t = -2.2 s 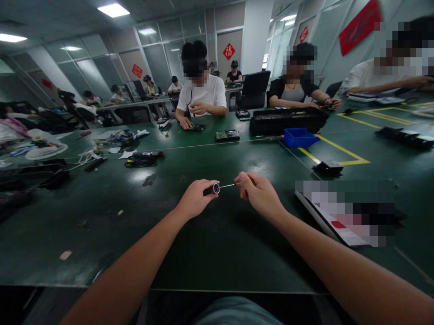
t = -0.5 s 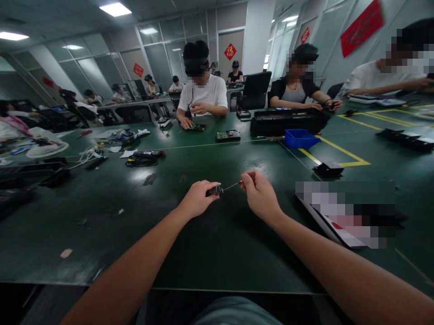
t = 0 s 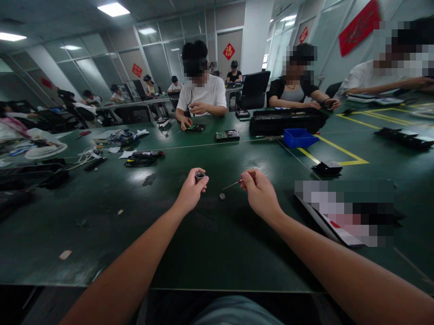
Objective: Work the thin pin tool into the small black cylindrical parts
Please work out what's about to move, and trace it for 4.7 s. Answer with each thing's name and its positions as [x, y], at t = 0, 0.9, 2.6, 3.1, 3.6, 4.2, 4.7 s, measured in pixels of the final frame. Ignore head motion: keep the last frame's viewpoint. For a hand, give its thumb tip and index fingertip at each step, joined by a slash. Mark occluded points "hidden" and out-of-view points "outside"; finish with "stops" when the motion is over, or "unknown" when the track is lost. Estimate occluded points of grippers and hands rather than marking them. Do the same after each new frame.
small black cylindrical part: [200, 178] [206, 192] hidden hidden hidden hidden hidden
small black cylindrical part: hidden hidden hidden hidden [34, 208] [133, 162] [205, 181]
left hand: [207, 178]/[206, 174] [213, 192]/[214, 194] unknown

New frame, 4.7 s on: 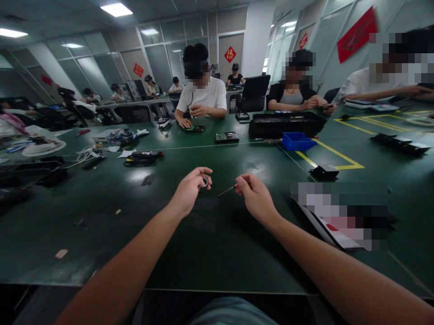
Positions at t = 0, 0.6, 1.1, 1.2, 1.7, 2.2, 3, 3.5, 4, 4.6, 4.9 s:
thin pin tool with red handle: [229, 190] [225, 198] [230, 182] stops
small black cylindrical part: [204, 182] [209, 188] [209, 187] [209, 187] [209, 188] stops
left hand: [204, 183]/[211, 173] [212, 194]/[216, 185] [214, 192]/[217, 181] [214, 192]/[218, 181] [214, 193]/[218, 181] [214, 194]/[218, 182] stops
right hand: [238, 177]/[236, 184] [232, 182]/[231, 190] [241, 176]/[237, 176] [241, 176]/[237, 176] [235, 177]/[240, 191] [234, 182]/[231, 181] [236, 179]/[236, 179] [238, 175]/[235, 183] [239, 176]/[237, 177] [248, 172]/[244, 177] [243, 174]/[239, 178]

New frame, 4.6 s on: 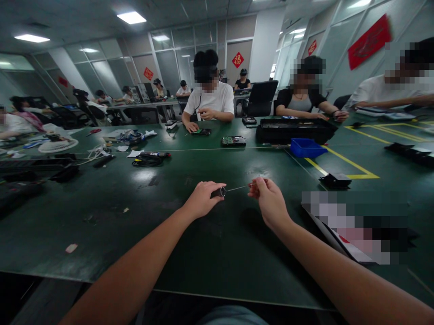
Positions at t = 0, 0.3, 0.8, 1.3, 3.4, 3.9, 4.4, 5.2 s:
thin pin tool with red handle: [241, 188] [239, 188] [242, 188] [241, 188] [235, 194] [235, 194] [234, 196] [239, 193]
small black cylindrical part: hidden hidden hidden hidden hidden hidden [57, 199] [216, 185]
left hand: [223, 198]/[227, 186] [223, 200]/[227, 189] [222, 195]/[221, 185] [222, 195]/[219, 193] unknown
right hand: [257, 177]/[252, 182] [252, 179]/[248, 183] [252, 180]/[248, 183] [251, 180]/[247, 184] [244, 184]/[240, 189] [244, 184]/[239, 189] [243, 184]/[239, 189] [244, 185]/[240, 185]

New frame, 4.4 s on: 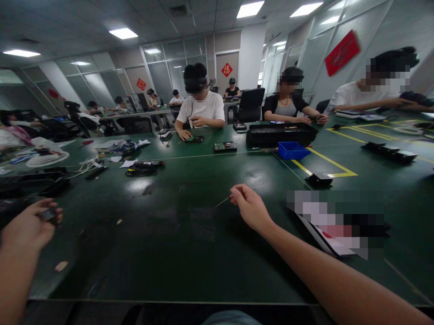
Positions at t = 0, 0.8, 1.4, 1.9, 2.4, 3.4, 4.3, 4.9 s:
thin pin tool with red handle: [225, 200] [230, 197] [229, 207] [229, 193] stops
small black cylindrical part: [47, 215] [208, 190] [212, 201] stops
small round end cap: hidden [209, 189] [215, 199] [216, 198] [215, 197] [215, 197] [214, 197] [219, 200]
left hand: [67, 207]/[65, 202] [216, 198]/[217, 188] [216, 205]/[220, 197] [217, 204]/[220, 193] [217, 204]/[220, 192] [216, 205]/[220, 193] [213, 202]/[217, 191] [215, 205]/[219, 194]
right hand: [233, 189]/[230, 194] [234, 189]/[231, 190] [231, 191]/[232, 197] [239, 185]/[238, 185] [241, 184]/[239, 184] [238, 190]/[232, 188] [244, 182]/[241, 186] [239, 185]/[236, 189]

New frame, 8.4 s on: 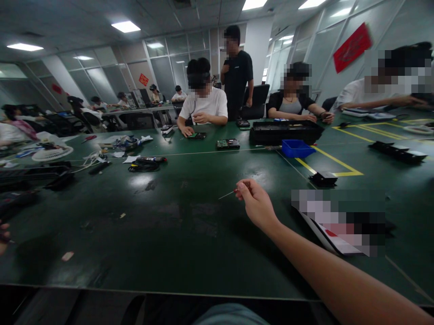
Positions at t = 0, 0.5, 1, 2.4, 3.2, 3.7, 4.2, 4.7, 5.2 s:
small black cylindrical part: hidden hidden [112, 176] [213, 195] [212, 194] [212, 195] [211, 195] [212, 196] [214, 193]
right hand: [239, 183]/[236, 188] [238, 184]/[235, 188] [239, 184]/[236, 188] [235, 187]/[232, 192] [240, 182]/[238, 186] [234, 186]/[240, 195] [238, 183]/[233, 193] [239, 186]/[236, 189] [246, 178]/[242, 184]

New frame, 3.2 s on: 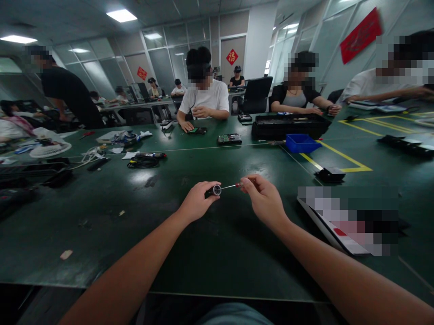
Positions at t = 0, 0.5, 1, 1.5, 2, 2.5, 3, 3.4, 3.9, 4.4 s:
right hand: [243, 178]/[240, 183] [236, 183]/[242, 192] [241, 179]/[236, 190] [242, 183]/[238, 186] [249, 174]/[244, 180] [247, 175]/[243, 179] [238, 180]/[245, 194] [239, 186]/[235, 186] [242, 182]/[236, 184] [246, 174]/[242, 182]

